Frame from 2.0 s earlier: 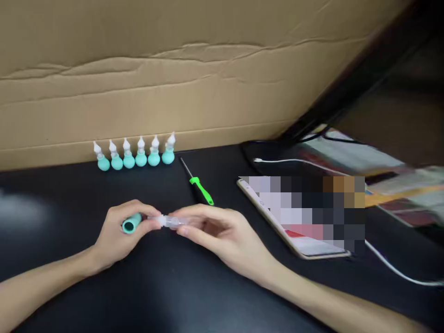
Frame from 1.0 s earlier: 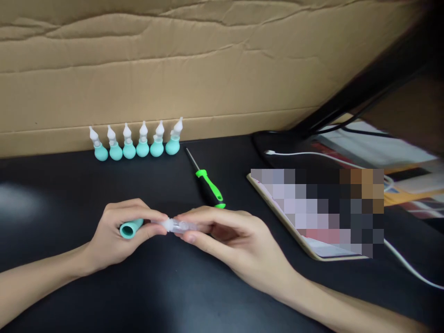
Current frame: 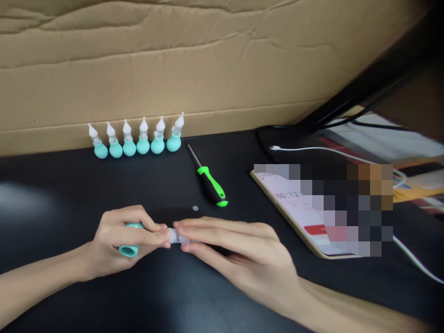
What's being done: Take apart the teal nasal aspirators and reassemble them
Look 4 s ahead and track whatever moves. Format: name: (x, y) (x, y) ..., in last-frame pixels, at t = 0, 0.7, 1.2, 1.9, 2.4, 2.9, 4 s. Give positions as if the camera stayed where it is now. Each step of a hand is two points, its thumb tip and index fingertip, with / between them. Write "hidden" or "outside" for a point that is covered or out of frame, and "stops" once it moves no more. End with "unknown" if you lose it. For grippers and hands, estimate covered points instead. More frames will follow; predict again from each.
teal nasal aspirator bulb: (130, 246) (139, 234) (142, 236) (143, 239) (143, 240) (143, 239) (145, 244)
clear aspirator nozzle with white tip: (175, 236) (174, 222) (176, 223) (175, 225) (177, 229) (176, 231) (176, 227)
left hand: (163, 239)/(174, 249) (164, 223)/(170, 220) (163, 222)/(167, 225) (163, 225)/(169, 225) (165, 228)/(172, 226) (163, 226)/(165, 233) (161, 228)/(168, 229)
right hand: (185, 241)/(174, 239) (197, 201)/(188, 205) (193, 206)/(186, 211) (182, 222)/(175, 222) (186, 223)/(172, 223) (188, 228)/(169, 222) (174, 235)/(168, 207)

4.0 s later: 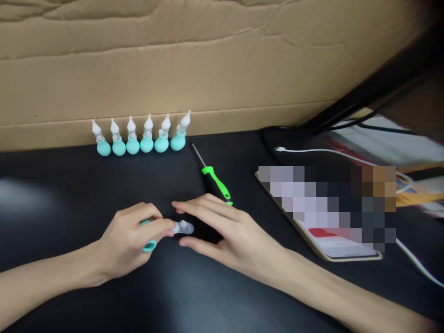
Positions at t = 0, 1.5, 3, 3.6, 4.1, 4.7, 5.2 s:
teal nasal aspirator bulb: (149, 244) (152, 243) (141, 227) (160, 249) (165, 251) (162, 244) (130, 196)
clear aspirator nozzle with white tip: (182, 228) (176, 225) (192, 226) (186, 254) (182, 255) (182, 253) (157, 188)
left hand: (166, 227)/(174, 229) (167, 227)/(166, 229) (176, 229)/(161, 228) (164, 232)/(157, 243) (169, 230)/(157, 245) (165, 228)/(155, 241) (141, 202)/(146, 192)
right hand: (179, 235)/(174, 207) (183, 226)/(175, 221) (190, 231)/(189, 229) (176, 266)/(180, 259) (181, 254)/(196, 276) (166, 269)/(184, 265) (206, 223)/(183, 207)

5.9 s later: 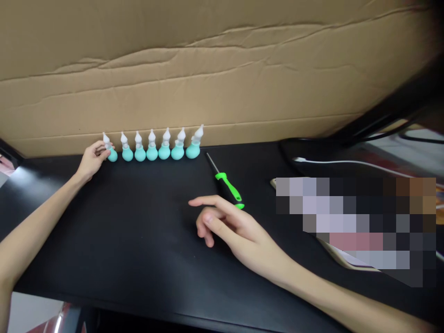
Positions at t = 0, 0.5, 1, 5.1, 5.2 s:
left hand: (114, 152)/(111, 147) (117, 153)/(112, 148) (115, 155)/(109, 148) (92, 294)/(86, 288) (92, 317)/(92, 307)
right hand: (200, 211)/(188, 208) (191, 216)/(183, 211) (188, 219)/(178, 213) unknown

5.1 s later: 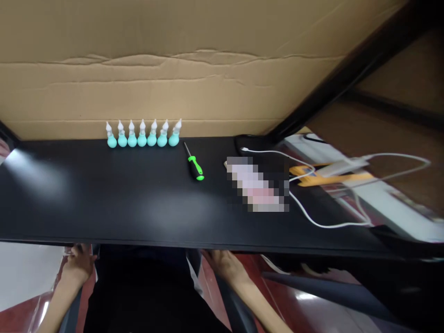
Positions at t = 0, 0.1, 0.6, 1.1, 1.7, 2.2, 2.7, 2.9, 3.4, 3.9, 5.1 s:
teal nasal aspirator: (175, 136) (175, 136) (175, 136) (155, 161) (146, 172) (147, 170) (145, 166) (144, 168) (148, 171) (142, 167) (144, 176)
white aspirator tip: (178, 124) (178, 124) (178, 124) (165, 150) (158, 168) (174, 157) (168, 161) (161, 164) (156, 171) (151, 167) (155, 178)
left hand: (91, 258)/(85, 255) (94, 270)/(92, 265) (131, 153)/(134, 159) (156, 156)/(156, 157) (152, 175)/(154, 168) (149, 173)/(151, 167) (143, 169)/(147, 166) (149, 169)/(150, 166) (155, 173)/(157, 168) (155, 167)/(150, 167) (160, 180)/(152, 180)

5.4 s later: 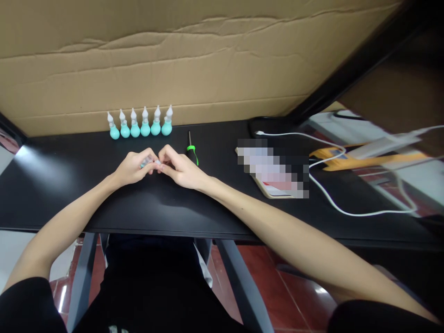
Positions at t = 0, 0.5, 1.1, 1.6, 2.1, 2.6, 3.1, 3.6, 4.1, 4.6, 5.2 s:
left hand: (162, 165)/(154, 167) (162, 163)/(154, 166) (160, 167)/(152, 169) (161, 165)/(151, 168) (160, 160)/(152, 164) (156, 163)/(152, 163) (152, 164)/(152, 165) (152, 171)/(152, 172) (148, 164)/(153, 163) stops
right hand: (155, 167)/(162, 165) (159, 166)/(161, 167) (158, 168)/(160, 170) (157, 167)/(161, 169) (160, 161)/(154, 162) (160, 165)/(161, 165) (164, 171)/(160, 170) (165, 172)/(161, 172) (163, 176)/(156, 178) (159, 175)/(157, 179) (163, 174)/(159, 180)

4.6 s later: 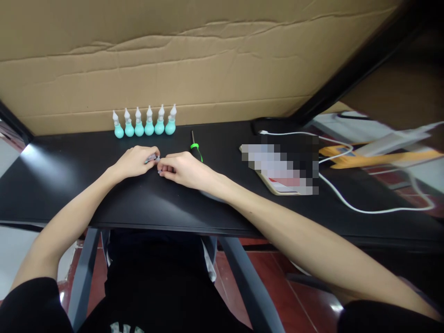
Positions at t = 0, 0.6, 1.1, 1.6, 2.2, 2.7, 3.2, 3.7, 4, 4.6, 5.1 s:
left hand: (151, 161)/(157, 160) (152, 162)/(157, 160) (152, 161)/(157, 160) (153, 158)/(160, 134) (157, 156)/(154, 155) (160, 158)/(156, 160) (161, 159)/(158, 160) (161, 159)/(159, 155) (166, 159)/(164, 145) (165, 161)/(164, 141) (156, 163)/(160, 137)
right hand: (163, 172)/(161, 176) (166, 171)/(162, 177) (167, 171)/(164, 177) (160, 159)/(159, 155) (163, 154)/(154, 149) (166, 155)/(155, 157) (168, 155)/(159, 162) (164, 157)/(154, 156) (167, 155)/(157, 158) (165, 156)/(158, 159) (159, 163)/(162, 163)

